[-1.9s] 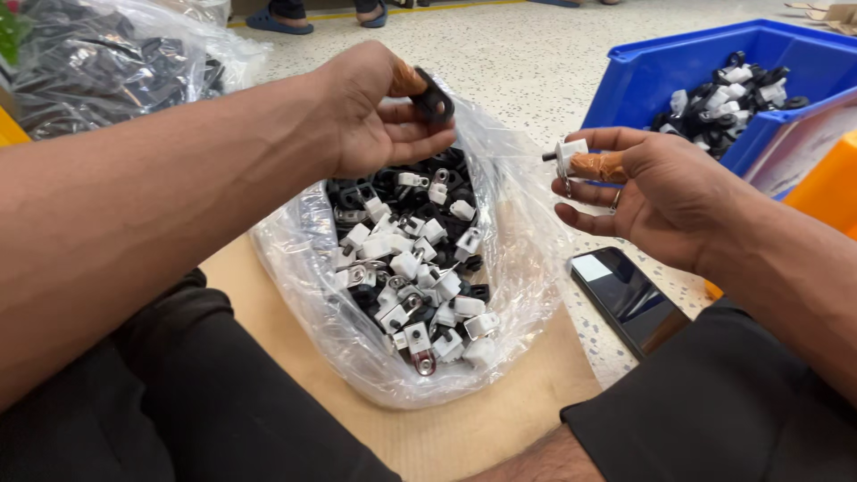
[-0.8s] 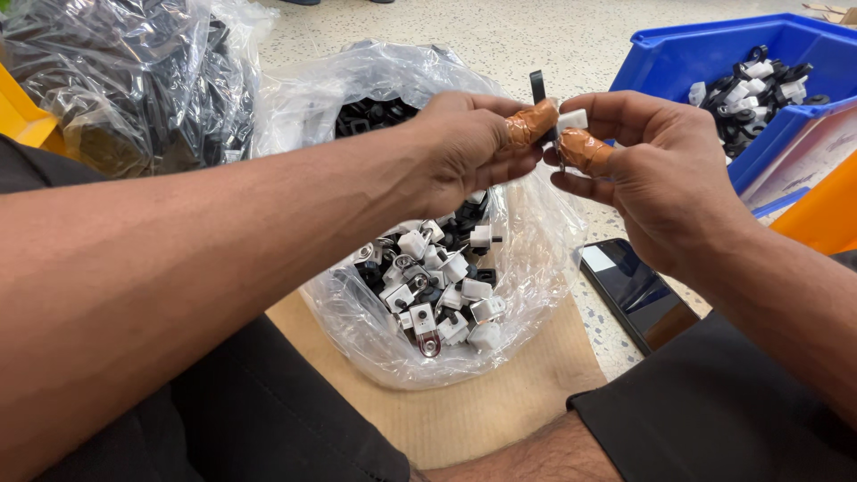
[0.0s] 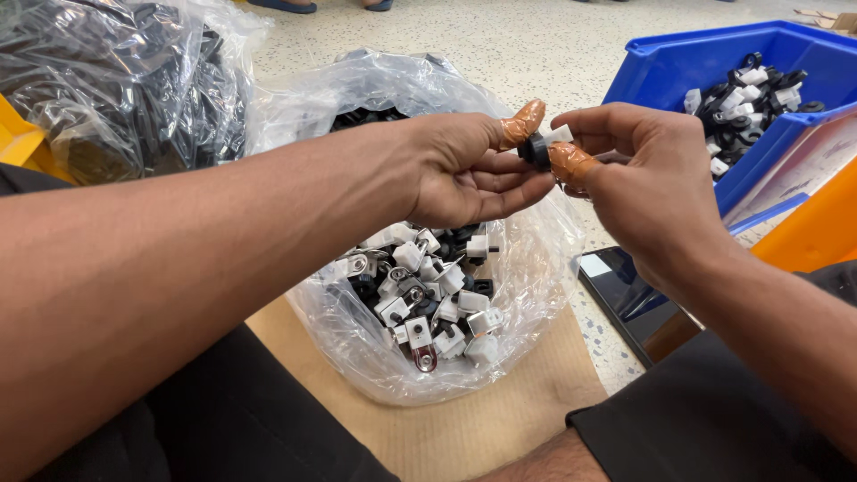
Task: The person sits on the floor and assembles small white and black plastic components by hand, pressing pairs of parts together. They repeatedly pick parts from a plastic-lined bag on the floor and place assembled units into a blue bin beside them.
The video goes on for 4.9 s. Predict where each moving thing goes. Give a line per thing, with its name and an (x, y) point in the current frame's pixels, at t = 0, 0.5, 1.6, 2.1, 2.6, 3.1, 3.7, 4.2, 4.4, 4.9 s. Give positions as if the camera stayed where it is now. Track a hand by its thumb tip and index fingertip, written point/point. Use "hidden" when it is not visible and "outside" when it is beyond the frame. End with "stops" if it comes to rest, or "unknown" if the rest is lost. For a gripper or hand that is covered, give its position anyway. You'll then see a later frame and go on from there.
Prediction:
black plastic cover: (534, 150) (541, 158) (559, 162) (559, 170) (546, 201) (529, 131) (548, 183) (559, 193) (562, 196) (545, 162)
white switch with metal tab: (557, 138) (566, 122) (560, 138) (574, 150) (560, 186) (551, 129) (542, 175) (543, 156) (543, 157) (526, 141)
left hand: (542, 124)/(536, 166) (542, 129)/(552, 123) (558, 130)/(571, 147) (573, 129)/(574, 144) (553, 160)/(555, 174) (557, 144)/(555, 146) (523, 157)/(532, 175) (546, 170)/(547, 179) (543, 174)/(552, 181) (533, 155)/(541, 154)
right hand: (559, 152)/(558, 124) (575, 149)/(563, 131) (586, 118)/(564, 128) (589, 117)/(569, 115) (578, 137)/(552, 147) (579, 142)/(559, 144) (568, 170)/(549, 170) (557, 149)/(549, 159) (559, 149)/(546, 149) (551, 129)/(543, 159)

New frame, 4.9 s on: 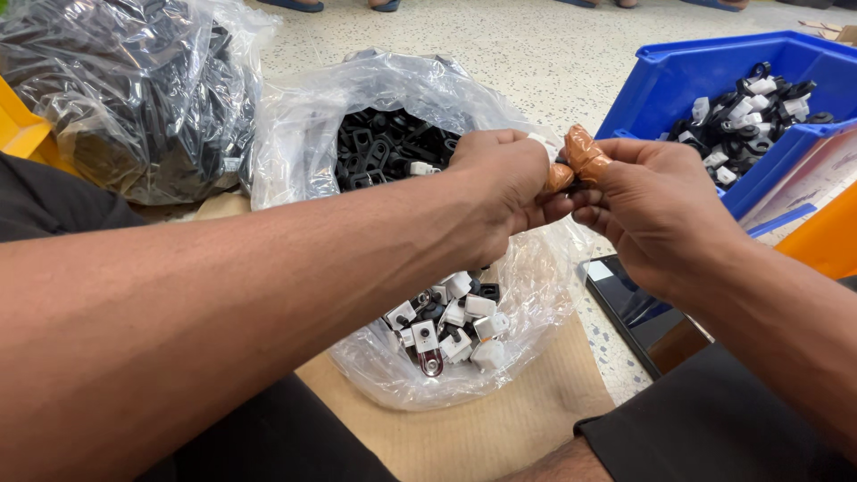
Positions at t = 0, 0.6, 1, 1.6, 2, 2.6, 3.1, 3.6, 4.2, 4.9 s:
black plastic cover: hidden hidden hidden hidden hidden (541, 115) (563, 131) (591, 162) (566, 168) (568, 203)
white switch with metal tab: (487, 254) (487, 254) (487, 254) (495, 253) (576, 181) (610, 136) (599, 150) (587, 200) (599, 152) (581, 179)
left hand: (553, 162)/(560, 161) (549, 172)/(553, 171) (462, 94)/(457, 87) (449, 204)/(456, 195) (439, 190)/(437, 178) (542, 133)/(550, 119) (564, 144)/(572, 146) (600, 187)/(583, 139) (550, 168)/(560, 147) (575, 157)/(571, 173)
right hand: (573, 136)/(563, 166) (583, 155)/(563, 172) (794, 81)/(769, 102) (491, 273)/(485, 243) (586, 189)/(566, 168) (630, 151)/(609, 136) (600, 156)/(597, 138) (616, 177)/(589, 168) (615, 159)/(601, 137) (619, 149)/(599, 137)

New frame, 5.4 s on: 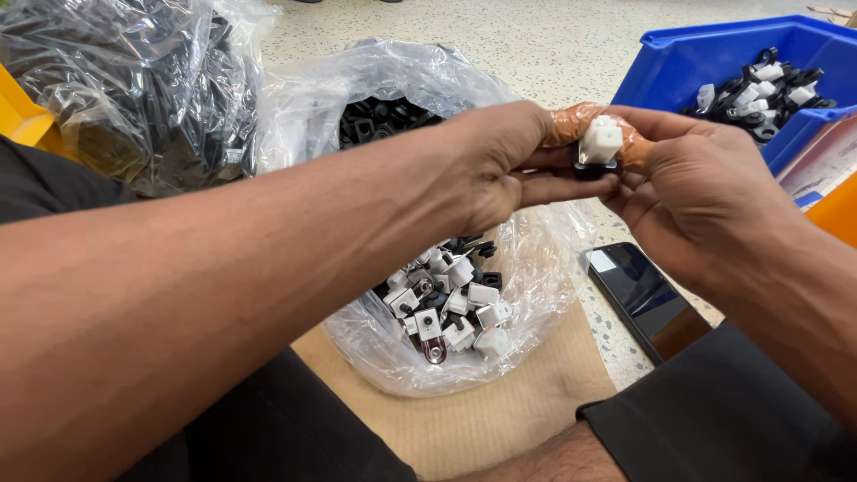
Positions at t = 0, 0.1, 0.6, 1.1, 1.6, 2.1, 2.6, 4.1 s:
black plastic cover: (592, 166) (587, 165) (595, 161) (591, 168) (564, 202) (567, 188) (571, 172) hidden
white switch with metal tab: (601, 139) (592, 137) (603, 134) (605, 147) (583, 189) (566, 133) (563, 143) hidden
left hand: (580, 132)/(590, 145) (590, 121)/(610, 128) (594, 113)/(608, 125) (597, 118)/(608, 133) (581, 160)/(578, 175) (599, 138)/(587, 151) (545, 148)/(561, 152) (471, 162)/(468, 142)
right hand: (620, 131)/(597, 116) (629, 110)/(596, 117) (635, 112)/(603, 118) (637, 107)/(600, 114) (604, 138)/(579, 139) (602, 149)/(582, 143) (575, 132)/(564, 146) (652, 107)/(632, 116)

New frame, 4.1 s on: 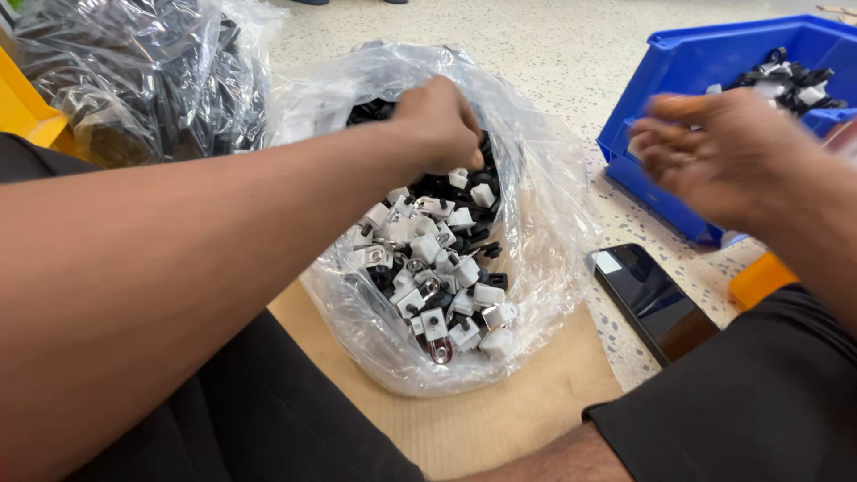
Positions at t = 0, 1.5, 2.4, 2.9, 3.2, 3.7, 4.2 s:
black plastic cover: hidden hidden hidden (546, 174) (528, 120) (570, 84) (609, 91)
white switch with metal tab: hidden (577, 169) (652, 139) (575, 185) (595, 132) (611, 111) (601, 138)
left hand: (478, 162)/(475, 142) (553, 176)/(548, 163) (481, 163)/(478, 163) (558, 196)/(558, 200) (558, 144)/(559, 138) (569, 118)/(574, 107) (594, 115)/(593, 91)
right hand: (661, 108)/(640, 116) (576, 164)/(552, 162) (651, 130)/(639, 127) (572, 198)/(550, 177) (593, 150)/(582, 127) (611, 123)/(602, 103) (628, 125)/(591, 120)

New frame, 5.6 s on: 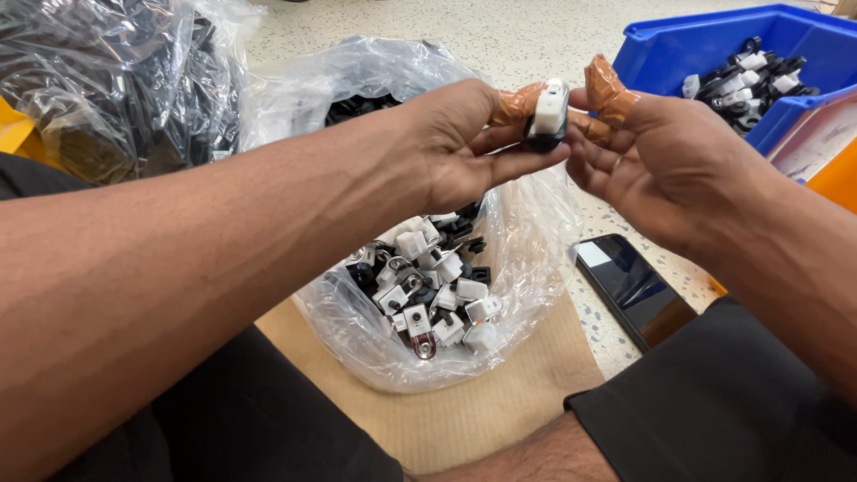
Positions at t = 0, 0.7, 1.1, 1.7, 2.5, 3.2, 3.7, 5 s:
black plastic cover: (542, 138) (563, 147) (552, 172) (522, 102) (558, 144) (568, 143) (558, 138) hidden
white switch with metal tab: (550, 108) (572, 121) (569, 154) (544, 104) (542, 109) (554, 106) (534, 109) hidden
left hand: (545, 95)/(564, 111) (562, 99)/(573, 114) (560, 118)/(568, 132) (553, 112)/(545, 116) (541, 118)/(551, 136) (576, 112)/(575, 144) (560, 125)/(563, 142) (436, 129)/(423, 134)
right hand: (600, 80)/(569, 103) (598, 76)/(561, 94) (582, 93)/(555, 98) (581, 115)/(560, 126) (566, 111)/(552, 116) (565, 83)/(554, 83) (593, 107)/(567, 135) (647, 117)/(626, 127)

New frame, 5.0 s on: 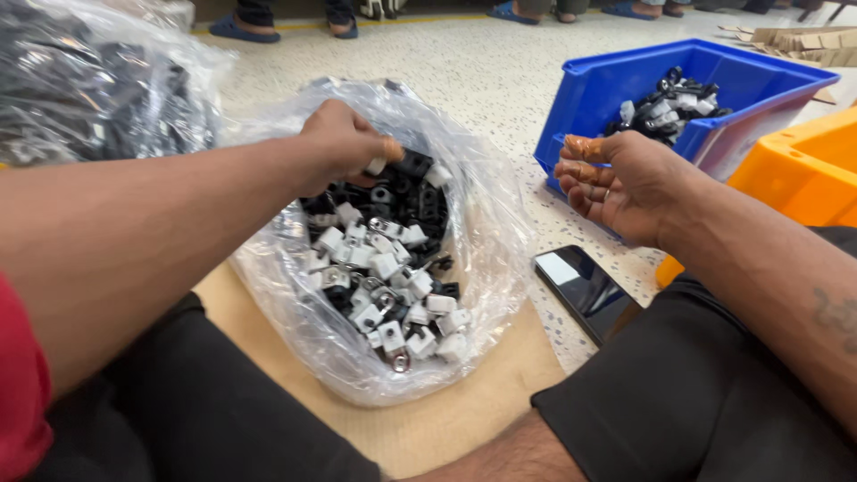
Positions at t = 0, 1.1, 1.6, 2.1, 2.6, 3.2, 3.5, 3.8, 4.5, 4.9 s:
white switch with black cover: (375, 165) (572, 109) (656, 33) hidden hidden hidden hidden hidden hidden hidden
black plastic cover: hidden (687, 126) (683, 136) (681, 141) (545, 263) (528, 259) (512, 223) (511, 191) (489, 158) (468, 149)
white switch with metal tab: hidden hidden hidden hidden hidden (418, 155) (409, 120) (441, 133) (510, 180) (485, 171)
left hand: (402, 155)/(392, 159) (525, 34)/(589, 86) outside/(369, 24) (341, 119)/(339, 126) (393, 236)/(389, 218) (415, 144)/(409, 157) (405, 111)/(413, 124) (431, 132)/(443, 140) (483, 173)/(496, 188) (471, 162)/(473, 168)
right hand: (574, 140)/(560, 148) (620, 22)/(581, 76) outside/(692, 16) (641, 104)/(612, 119) (486, 234)/(490, 244) (478, 232)/(479, 239) (493, 187)/(483, 199) (499, 150)/(484, 167) (512, 180)/(494, 164) (500, 154)/(493, 160)

